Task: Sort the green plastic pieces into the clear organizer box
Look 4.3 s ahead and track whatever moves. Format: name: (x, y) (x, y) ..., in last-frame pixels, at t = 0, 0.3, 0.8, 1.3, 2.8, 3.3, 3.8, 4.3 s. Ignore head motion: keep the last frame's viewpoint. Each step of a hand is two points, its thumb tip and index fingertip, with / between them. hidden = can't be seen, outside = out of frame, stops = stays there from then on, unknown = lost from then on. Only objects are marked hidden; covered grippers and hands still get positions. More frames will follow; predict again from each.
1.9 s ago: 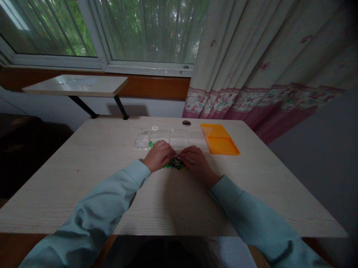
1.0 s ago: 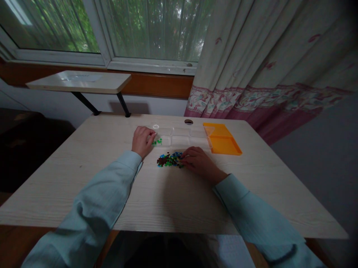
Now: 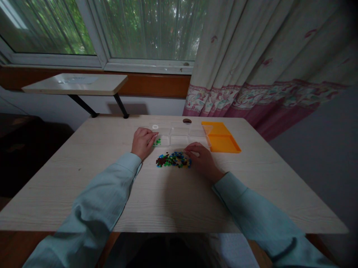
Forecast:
left hand: (157, 137)/(159, 134) (176, 155)/(178, 148) (178, 158)/(177, 154) (162, 140)/(159, 140) (158, 136)/(159, 133) (173, 153)/(175, 147) (177, 157)/(176, 154) (163, 141)/(162, 140)
right hand: (185, 152)/(184, 152) (185, 151)/(184, 153) (183, 155)/(180, 157) (183, 155)/(180, 153) (180, 155)/(180, 154) (182, 154)/(182, 153) (182, 154)/(180, 157) (180, 156)/(177, 155)

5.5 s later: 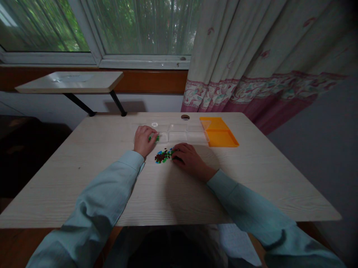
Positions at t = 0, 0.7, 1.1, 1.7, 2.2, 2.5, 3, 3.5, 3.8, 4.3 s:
small green plastic piece: hidden (175, 151) (178, 148) (176, 149) (154, 132) hidden hidden hidden hidden hidden
small green plastic piece: hidden hidden hidden hidden hidden hidden hidden (173, 155) (177, 148) (180, 146)
left hand: (158, 134)/(157, 134) (165, 141)/(168, 137) (176, 150)/(177, 152) (175, 151)/(175, 153) (154, 133)/(155, 132) (156, 134)/(158, 134) (157, 134)/(158, 134) (157, 134)/(158, 134) (156, 134)/(159, 131) (162, 140)/(165, 134)
right hand: (174, 160)/(173, 159) (177, 154)/(176, 152) (180, 151)/(179, 149) (178, 152)/(181, 147) (178, 155)/(175, 151) (176, 158)/(174, 156) (174, 157)/(174, 154) (175, 156)/(173, 156) (179, 149)/(179, 148) (181, 146)/(181, 147)

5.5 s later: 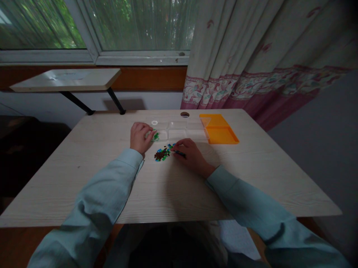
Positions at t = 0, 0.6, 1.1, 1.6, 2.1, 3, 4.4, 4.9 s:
left hand: (156, 132)/(154, 131) (159, 134)/(157, 133) (159, 134)/(157, 134) (158, 133)/(157, 133) (160, 135)/(161, 135) (169, 140)/(168, 142) (156, 130)/(154, 132) (155, 130)/(155, 131)
right hand: (174, 155)/(171, 150) (171, 161)/(169, 159) (172, 159)/(171, 158) (176, 152)/(174, 151) (178, 150)/(177, 147) (177, 150)/(177, 146) (174, 155)/(173, 153) (179, 146)/(179, 145)

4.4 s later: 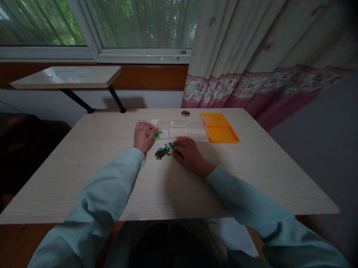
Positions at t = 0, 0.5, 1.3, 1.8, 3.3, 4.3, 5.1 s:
left hand: (157, 128)/(155, 131) (156, 129)/(156, 130) (176, 147)/(175, 150) (175, 148)/(173, 152) (160, 132)/(159, 130) stops
right hand: (175, 153)/(174, 152) (180, 145)/(180, 144) (179, 148)/(178, 146) (178, 149)/(177, 147) (177, 152)/(177, 148) (182, 148)/(181, 148) (185, 149)/(184, 148)

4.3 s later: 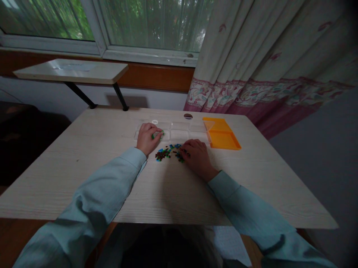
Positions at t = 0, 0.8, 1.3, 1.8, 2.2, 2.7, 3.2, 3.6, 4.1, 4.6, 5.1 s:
small green plastic piece: hidden hidden hidden hidden hidden (185, 144) (186, 145) (185, 147) (175, 145) hidden hidden
left hand: (161, 133)/(162, 131) (162, 133)/(162, 132) (162, 133)/(162, 132) (161, 133)/(161, 131) (161, 133)/(161, 132) (160, 132)/(161, 131) (162, 136)/(166, 132) (181, 156)/(182, 147) (174, 150)/(177, 145) (159, 135)/(157, 133) (158, 136)/(157, 134)
right hand: (182, 151)/(181, 151) (186, 152)/(184, 151) (182, 152)/(183, 149) (181, 152)/(180, 150) (181, 153)/(180, 153) (187, 146)/(185, 145) (188, 146)/(187, 146) (187, 147)/(186, 150) (187, 148)/(186, 151) (189, 152)/(185, 151) (189, 155)/(185, 154)

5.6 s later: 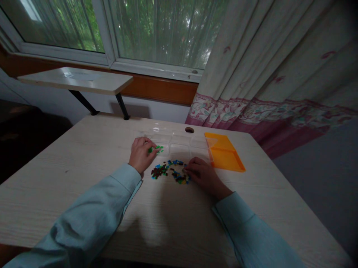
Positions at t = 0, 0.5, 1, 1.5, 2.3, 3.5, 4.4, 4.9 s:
small green plastic piece: hidden hidden hidden (183, 168) (186, 164) (180, 170) (166, 152) (157, 145)
left hand: (157, 149)/(156, 147) (158, 150)/(156, 148) (158, 149)/(156, 148) (159, 150)/(157, 148) (163, 153)/(163, 150) (178, 174)/(179, 173) (166, 155)/(167, 153) (156, 145)/(156, 145)
right hand: (188, 172)/(184, 171) (189, 171)/(183, 168) (188, 171)/(184, 170) (186, 171)/(183, 169) (189, 166)/(187, 166) (180, 173)/(178, 170) (183, 173)/(177, 163) (186, 170)/(182, 163)

